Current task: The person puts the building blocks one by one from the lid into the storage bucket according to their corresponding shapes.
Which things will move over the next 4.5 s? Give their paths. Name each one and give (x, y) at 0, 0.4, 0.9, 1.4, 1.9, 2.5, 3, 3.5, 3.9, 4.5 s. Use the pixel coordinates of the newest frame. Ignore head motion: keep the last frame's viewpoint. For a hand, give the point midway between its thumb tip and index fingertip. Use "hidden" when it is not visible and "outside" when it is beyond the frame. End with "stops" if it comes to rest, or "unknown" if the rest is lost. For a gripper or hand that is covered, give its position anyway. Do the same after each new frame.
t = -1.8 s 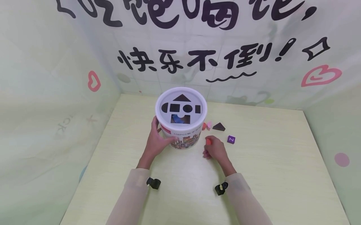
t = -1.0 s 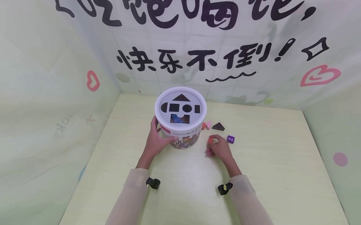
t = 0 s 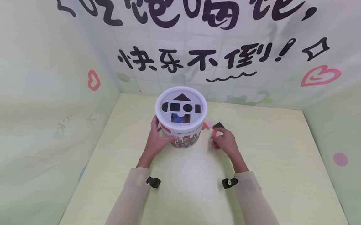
orange rectangular block: (214, 133) (214, 124) (215, 113) (215, 108) (212, 105) (206, 103) (200, 103) (199, 105) (198, 106) hidden
right hand: (208, 133) (207, 123) (207, 113) (207, 108) (204, 105) (198, 103) (193, 104) stops

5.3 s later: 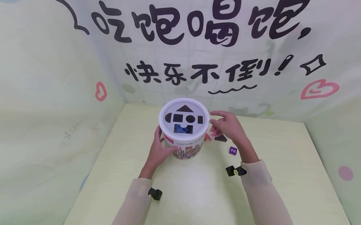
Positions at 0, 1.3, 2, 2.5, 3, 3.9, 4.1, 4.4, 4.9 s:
purple cube with letter Z: (233, 151) (233, 151) (233, 151) (231, 150) (232, 149) (233, 145) (234, 141) (235, 133) (229, 124)
right hand: (204, 117) (224, 131) (228, 141) (228, 145) (227, 149) (227, 145) (227, 141) (228, 133) (222, 125)

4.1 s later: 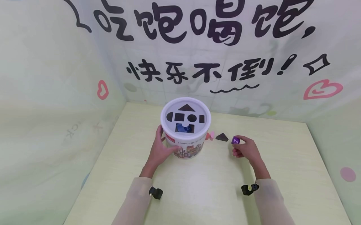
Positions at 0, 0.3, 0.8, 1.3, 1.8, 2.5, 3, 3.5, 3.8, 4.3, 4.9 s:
purple cube with letter Z: (236, 141) (237, 133) (232, 124) (221, 117) (208, 114) (194, 112) (182, 114) (179, 115) hidden hidden hidden
right hand: (228, 141) (230, 133) (224, 125) (213, 119) (200, 116) (185, 114) (174, 115) (171, 116) (171, 116) (172, 115) (184, 110)

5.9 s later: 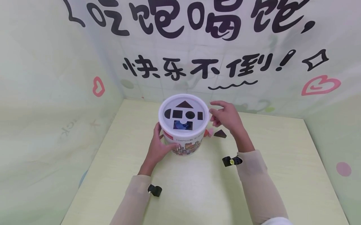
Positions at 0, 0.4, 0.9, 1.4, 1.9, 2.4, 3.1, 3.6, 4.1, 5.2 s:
pink semicircle block: (211, 132) (211, 132) (211, 132) (211, 132) (211, 134) (212, 133) (211, 118) (210, 110) (210, 107) (196, 103)
right hand: (205, 107) (206, 115) (206, 123) (205, 129) (205, 133) (206, 131) (205, 118) (205, 110) (205, 106) (192, 103)

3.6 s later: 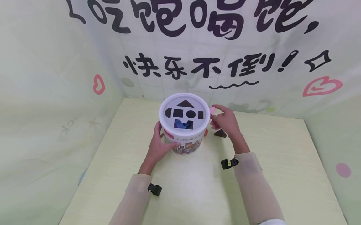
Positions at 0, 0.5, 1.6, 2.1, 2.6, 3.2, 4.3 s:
pink semicircle block: (212, 110) (213, 106) (199, 102) (186, 103) (175, 106) (168, 109) hidden
right hand: (205, 110) (206, 106) (193, 103) (180, 104) (168, 107) (162, 109) (176, 105)

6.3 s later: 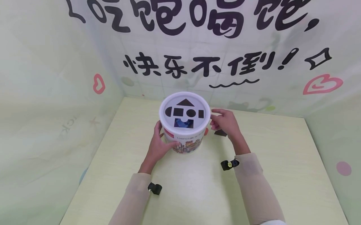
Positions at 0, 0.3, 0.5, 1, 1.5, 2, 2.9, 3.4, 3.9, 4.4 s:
dark brown triangle block: (220, 133) (220, 133) (220, 133) (220, 133) (220, 133) (219, 132) (219, 132) (219, 132) (220, 127) (219, 118)
right hand: (205, 113) (205, 117) (205, 119) (210, 122) (214, 126) (214, 129) (214, 131) (214, 131) (214, 126) (213, 117)

